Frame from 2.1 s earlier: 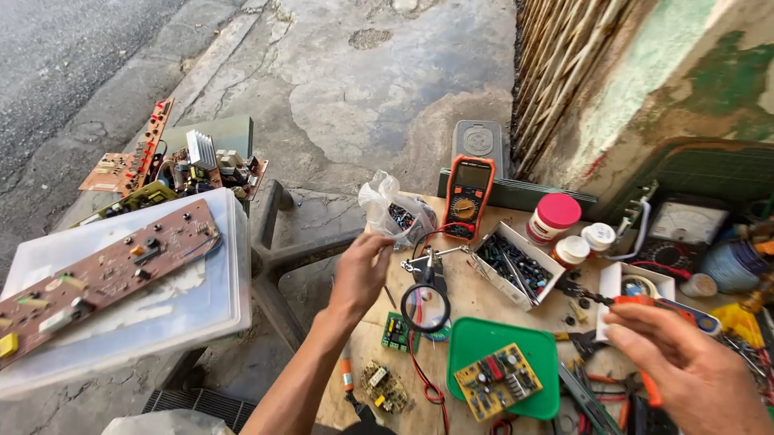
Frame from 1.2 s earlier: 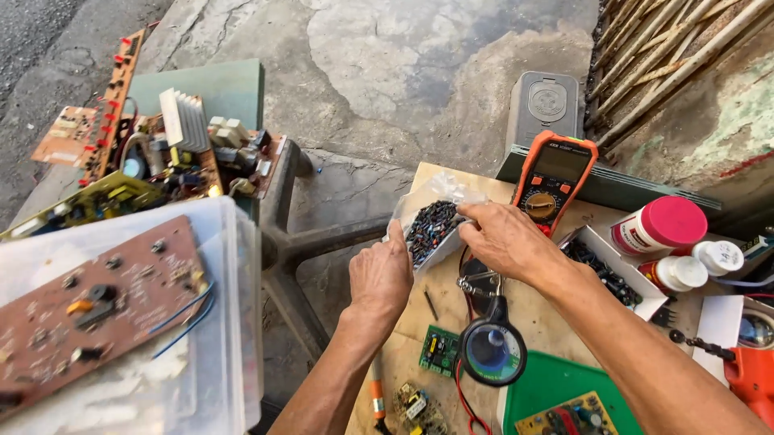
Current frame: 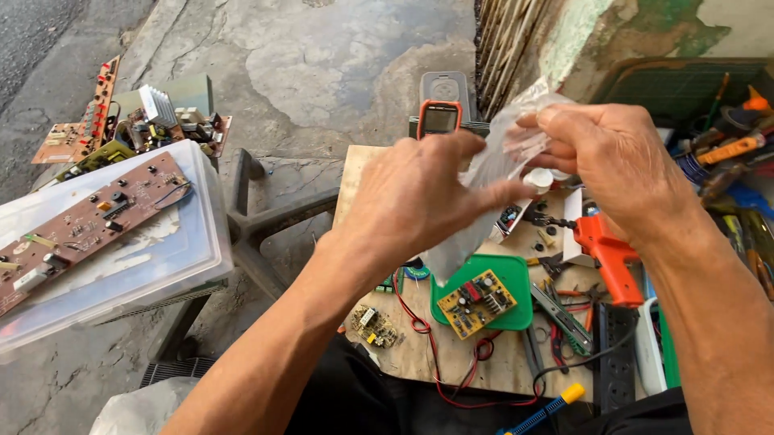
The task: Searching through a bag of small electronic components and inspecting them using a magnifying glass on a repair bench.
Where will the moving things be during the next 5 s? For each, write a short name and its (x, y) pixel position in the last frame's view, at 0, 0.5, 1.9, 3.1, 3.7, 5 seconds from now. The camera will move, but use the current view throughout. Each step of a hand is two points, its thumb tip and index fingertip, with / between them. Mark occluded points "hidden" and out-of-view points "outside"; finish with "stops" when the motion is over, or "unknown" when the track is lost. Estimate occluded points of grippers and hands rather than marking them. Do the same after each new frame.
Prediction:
clear plastic bag of electronic components: (490, 187) (510, 217) (490, 258) (498, 295) (492, 298) (484, 302)
yellow circuit board: (476, 303) (476, 303) (552, 347) (561, 328) stops
left hand: (536, 192)/(481, 147) (520, 204)/(513, 213) (526, 300)/(506, 323) (496, 309)/(480, 330) (448, 308)/(462, 312) (427, 296)/(435, 304)
right hand: (542, 116)/(513, 122) (551, 179)/(529, 179) (565, 354)/(575, 337) (550, 267)/(536, 253) (514, 296)/(499, 284) (494, 308)/(479, 275)

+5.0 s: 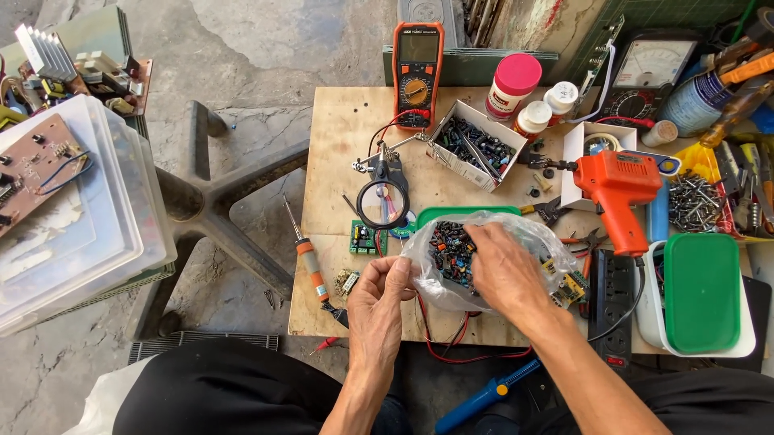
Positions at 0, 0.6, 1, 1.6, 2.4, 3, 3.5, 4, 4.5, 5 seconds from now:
right hand: (481, 261)/(465, 228) (474, 280)/(457, 268) (476, 256)/(463, 237) (484, 252)/(471, 232) (474, 243)/(470, 239) (466, 245)/(470, 250) (466, 249)/(470, 254) (467, 258)/(469, 251) (475, 250)/(474, 253) (466, 254)/(465, 253)

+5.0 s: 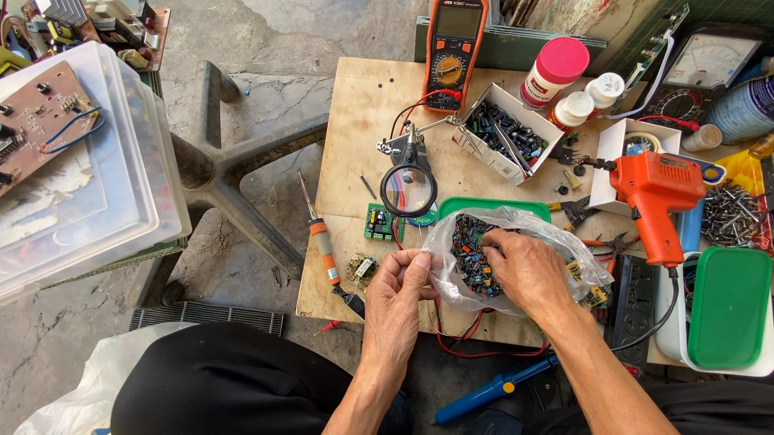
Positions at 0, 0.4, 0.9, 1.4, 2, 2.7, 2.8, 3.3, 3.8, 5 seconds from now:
tiny electronic component: hidden hidden hidden (486, 235) (508, 265) (500, 268) (499, 268) (500, 268) (497, 271) (510, 277)
left hand: (422, 256)/(434, 259) (422, 255)/(433, 260) (422, 255)/(433, 261) (417, 258)/(406, 233) (508, 278)/(508, 276) (500, 274)/(501, 281) (498, 274)/(501, 280) (501, 275)/(503, 279) (503, 279)/(503, 287) (508, 286)/(505, 293)
right hand: (487, 248)/(484, 246) (485, 249)/(487, 248) (483, 243)/(491, 244) (487, 233)/(488, 243) (514, 261)/(511, 268) (512, 267)/(494, 263) (512, 267)/(494, 263) (513, 266)/(496, 263) (506, 266)/(501, 271) (512, 257)/(508, 294)

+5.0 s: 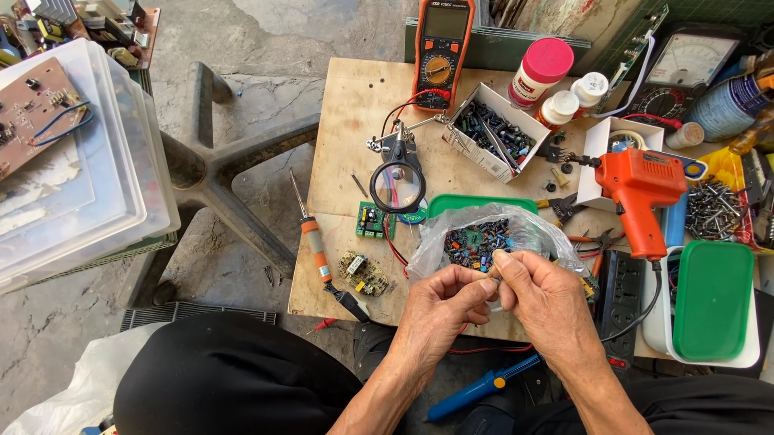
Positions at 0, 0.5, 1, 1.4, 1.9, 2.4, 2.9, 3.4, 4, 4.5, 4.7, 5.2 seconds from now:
tiny electronic component: (495, 274) (493, 274) (508, 294) (508, 292) (510, 293) (563, 303) hidden hidden (442, 263) stops
left hand: (493, 283)/(491, 290) (492, 281)/(490, 289) (505, 301)/(515, 303) (507, 297)/(517, 302) (512, 301)/(518, 302) (551, 307)/(555, 310) (521, 290)/(526, 295) (451, 299)/(454, 294) (441, 272)/(446, 268) (443, 266)/(449, 262) stops
right hand: (497, 255)/(493, 292) (496, 256)/(492, 285) (515, 294)/(501, 299) (518, 293)/(504, 294) (513, 292)/(513, 296) (599, 301)/(584, 291) (569, 251)/(552, 263) (488, 240)/(479, 230) (471, 226)/(470, 219) (478, 229)/(479, 220) (477, 228)/(475, 215) (473, 224)/(478, 236)

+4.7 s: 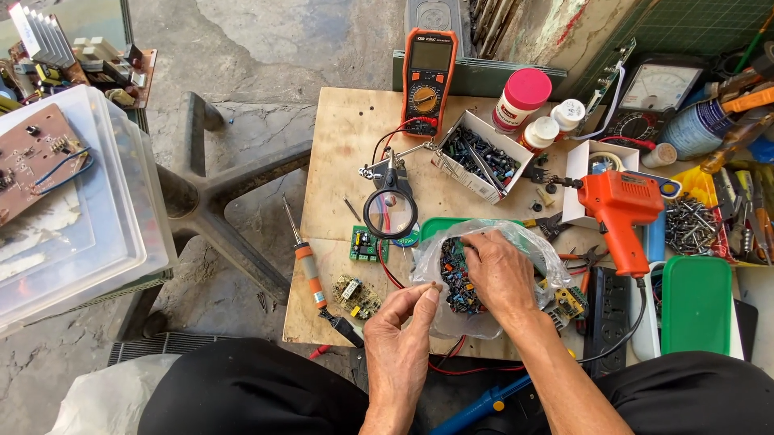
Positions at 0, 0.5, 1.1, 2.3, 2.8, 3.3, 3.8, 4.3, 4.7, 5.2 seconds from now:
tiny electronic component: (437, 286) (435, 287) (432, 287) (436, 287) (433, 287) (431, 283) (476, 279) (455, 272) hidden hidden
tiny electronic component: hidden hidden hidden hidden hidden (474, 258) (500, 282) (500, 282) (475, 280) (473, 274)
left hand: (434, 293)/(442, 288) (432, 294)/(442, 289) (429, 293)/(439, 288) (434, 294)/(442, 289) (430, 293)/(441, 290) (425, 296)/(429, 282) (471, 281)/(484, 286) (448, 276)/(462, 278) (328, 238)/(339, 243) (321, 235)/(336, 236)
right hand: (465, 251)/(463, 237) (462, 247)/(467, 259) (466, 246)/(468, 260) (471, 249)/(470, 251) (473, 251)/(483, 257) (478, 256)/(482, 266) (503, 284)/(510, 285) (506, 284)/(512, 274) (482, 283)/(482, 272) (485, 278)/(472, 267)

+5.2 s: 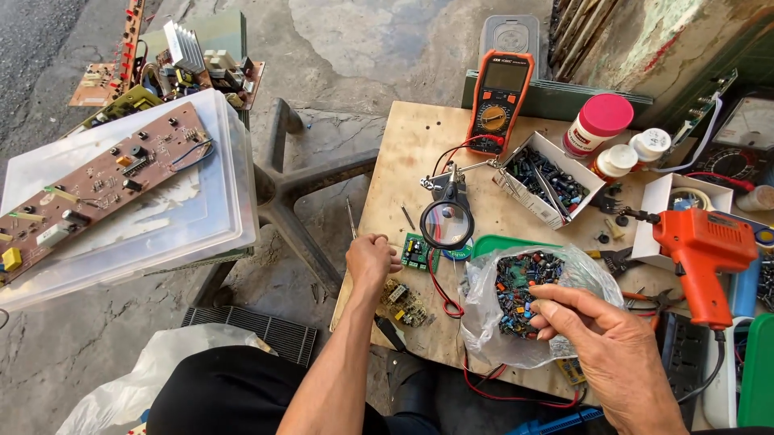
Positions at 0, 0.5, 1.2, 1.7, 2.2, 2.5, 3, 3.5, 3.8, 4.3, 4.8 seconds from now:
handheld magnifying glass with cream rim and blue handle: (718, 216) (718, 216) (718, 216) (718, 216) (718, 216) (718, 216) (718, 216) (707, 209) outside (658, 301) (552, 331)
tiny electronic component: (530, 298) (531, 316) (550, 313) (547, 313) (554, 309) (591, 294) (541, 267) (560, 273) (577, 274) (551, 291) hidden
left hand: (380, 240)/(394, 242) (531, 327)/(538, 290) (543, 330)/(548, 310) (541, 330)/(547, 315) (552, 330)/(557, 307) (593, 318)/(597, 301) (536, 268)/(543, 277) (561, 271)/(562, 280) (576, 274)/(582, 284) (550, 292)/(554, 302) (538, 296)/(539, 305)
right hand: (543, 304)/(530, 291) (538, 318)/(542, 316) (558, 316)/(552, 307) (551, 313)/(544, 311) (554, 310)/(550, 303) (599, 303)/(590, 294) outside/(766, 205) (737, 204)/(732, 223) outside (650, 324)/(625, 312) (557, 341)/(531, 327)

